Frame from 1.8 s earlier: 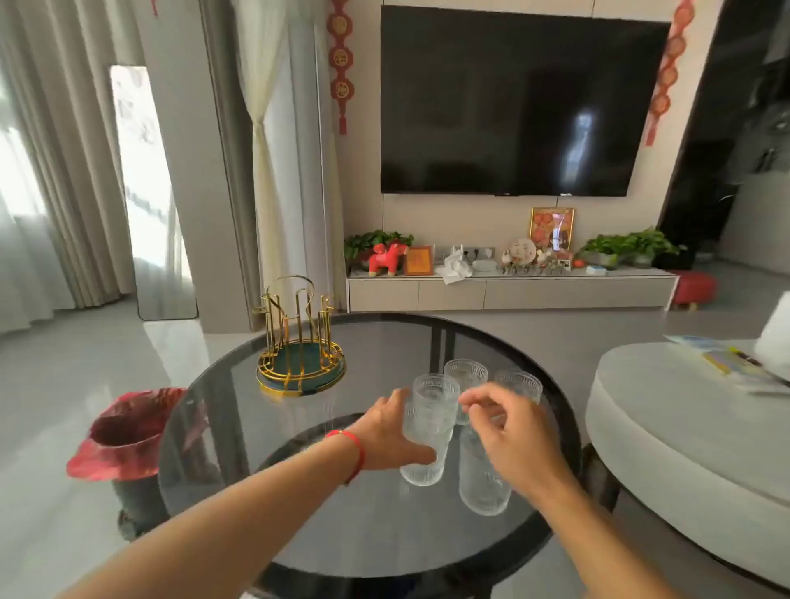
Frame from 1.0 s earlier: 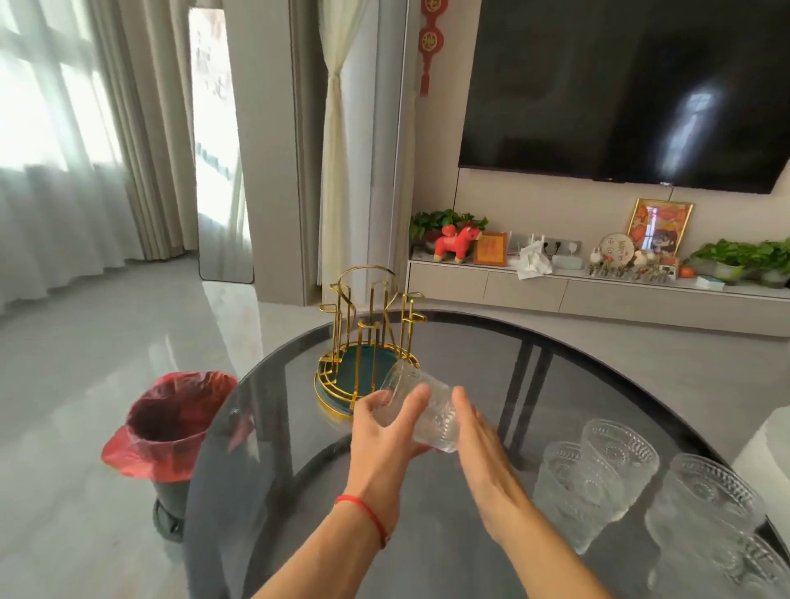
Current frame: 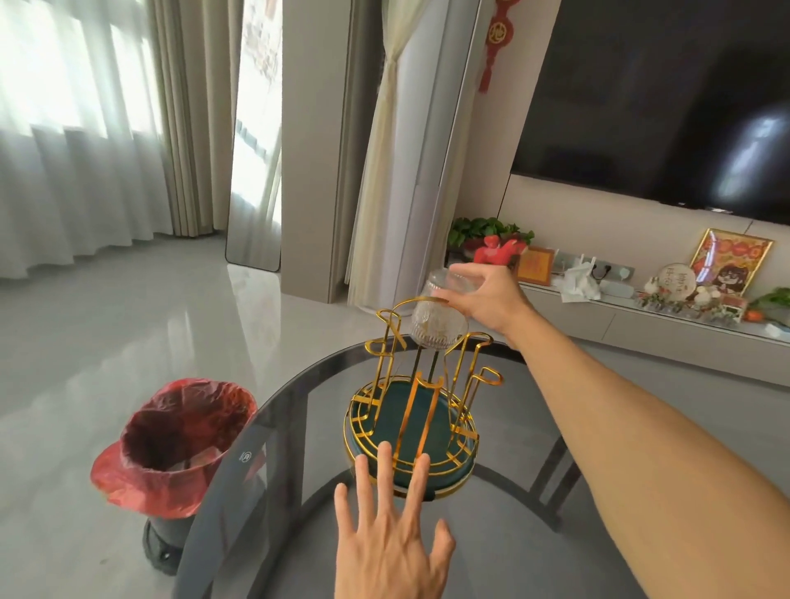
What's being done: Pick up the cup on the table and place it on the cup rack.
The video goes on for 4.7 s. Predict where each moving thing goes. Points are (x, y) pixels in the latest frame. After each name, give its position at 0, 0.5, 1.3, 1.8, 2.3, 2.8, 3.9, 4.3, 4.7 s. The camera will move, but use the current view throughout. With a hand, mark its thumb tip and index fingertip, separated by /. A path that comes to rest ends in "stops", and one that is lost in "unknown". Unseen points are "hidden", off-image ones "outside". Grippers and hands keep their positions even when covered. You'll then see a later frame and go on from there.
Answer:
clear ribbed glass cup: (442, 310) (429, 339) stops
clear ribbed glass cup: outside outside outside outside (609, 593) (591, 412) (471, 364) (472, 367) (474, 369)
left hand: (448, 548)/(420, 485) (439, 549)/(421, 474) outside outside outside/(554, 550) (473, 537)/(437, 461) (461, 538)/(426, 468) (463, 544)/(429, 465) outside/(606, 565)
right hand: (426, 294)/(450, 266) (427, 348)/(421, 310) outside outside outside/(689, 563) (644, 392)/(646, 389) (455, 362)/(477, 319) (483, 365)/(507, 327) outside

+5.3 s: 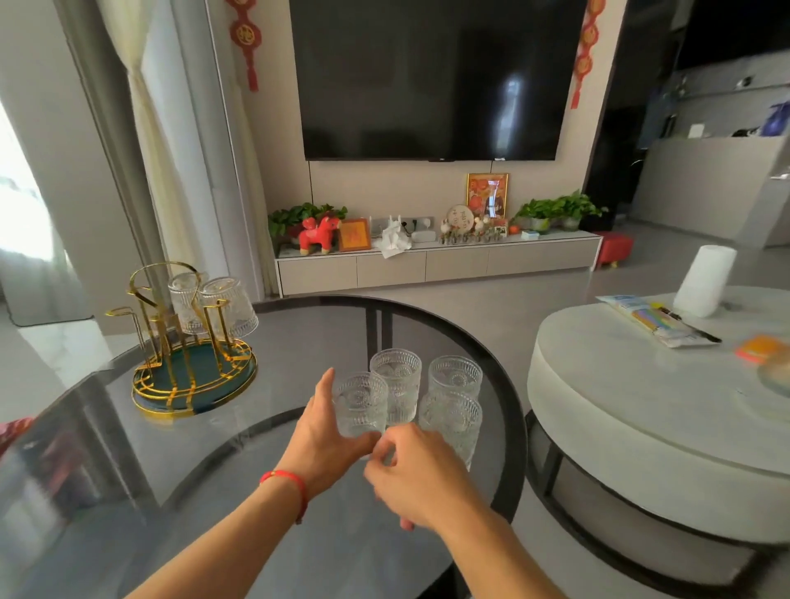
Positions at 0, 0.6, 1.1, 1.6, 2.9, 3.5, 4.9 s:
clear ribbed glass cup: (359, 406) (309, 394) (302, 374) (220, 239) (142, 315) (148, 303) (148, 303)
clear ribbed glass cup: (449, 427) (449, 427) (449, 427) (449, 427) (449, 427) (449, 427) (322, 411)
left hand: (387, 432)/(333, 366) (288, 364)/(273, 371) (226, 415)/(208, 380) (220, 411)/(194, 378) (219, 411)/(195, 377) (279, 427)/(263, 373) (343, 405)/(309, 364)
right hand: (378, 461)/(373, 471) (331, 386)/(306, 400) (309, 362)/(313, 361) (212, 221)/(243, 208) (125, 285)/(149, 279) (286, 405)/(283, 407) (395, 403)/(384, 404)

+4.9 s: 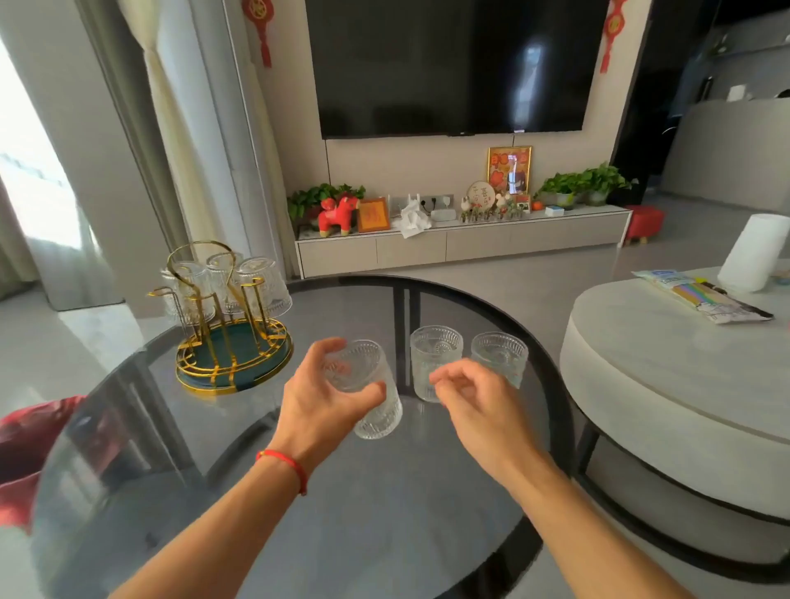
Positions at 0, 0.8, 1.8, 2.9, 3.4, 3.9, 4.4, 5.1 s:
clear ribbed glass cup: (367, 389) (256, 299) (158, 318) (168, 319) stops
clear ribbed glass cup: (499, 361) (499, 361) (499, 361) (499, 361) (506, 360) (385, 367) (335, 340) (255, 281)
left hand: (388, 383)/(349, 343) (267, 401)/(236, 363) (264, 399)/(226, 364) (400, 421)/(386, 361) (415, 382)/(414, 369) (391, 367)/(357, 327) (264, 386)/(248, 363) (276, 400)/(240, 359)
right hand: (439, 381)/(429, 382) (260, 276)/(290, 263) (138, 305)/(170, 302) (503, 377)/(543, 345) (483, 370)/(519, 348) (372, 412)/(385, 348) (334, 333)/(351, 319) (231, 270)/(267, 231)

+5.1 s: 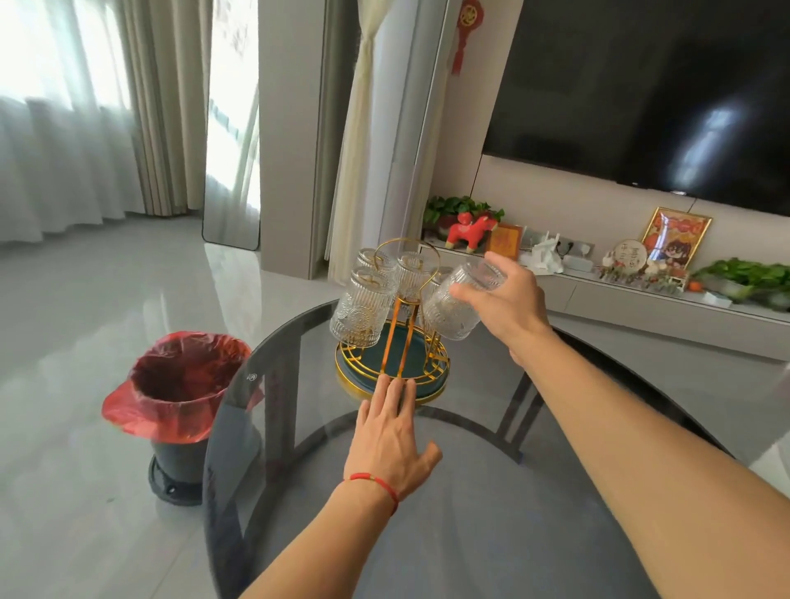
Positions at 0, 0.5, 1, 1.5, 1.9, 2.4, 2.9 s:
clear ribbed glass cup: (460, 299) (442, 320) (446, 329) stops
clear ribbed glass cup: (664, 469) (664, 469) (664, 469) (649, 474) (586, 472) (491, 387) (420, 302)
left hand: (441, 436)/(411, 373) (439, 436)/(409, 373) (476, 448)/(458, 386) (544, 485)/(534, 440) (611, 489)/(544, 411) (414, 359)/(425, 360) (408, 434)/(392, 375)
right hand: (450, 282)/(490, 249) (425, 315)/(463, 273) (541, 404)/(550, 360) (618, 486)/(667, 458) (556, 511)/(582, 439) (492, 395)/(511, 364) (407, 301)/(442, 242)

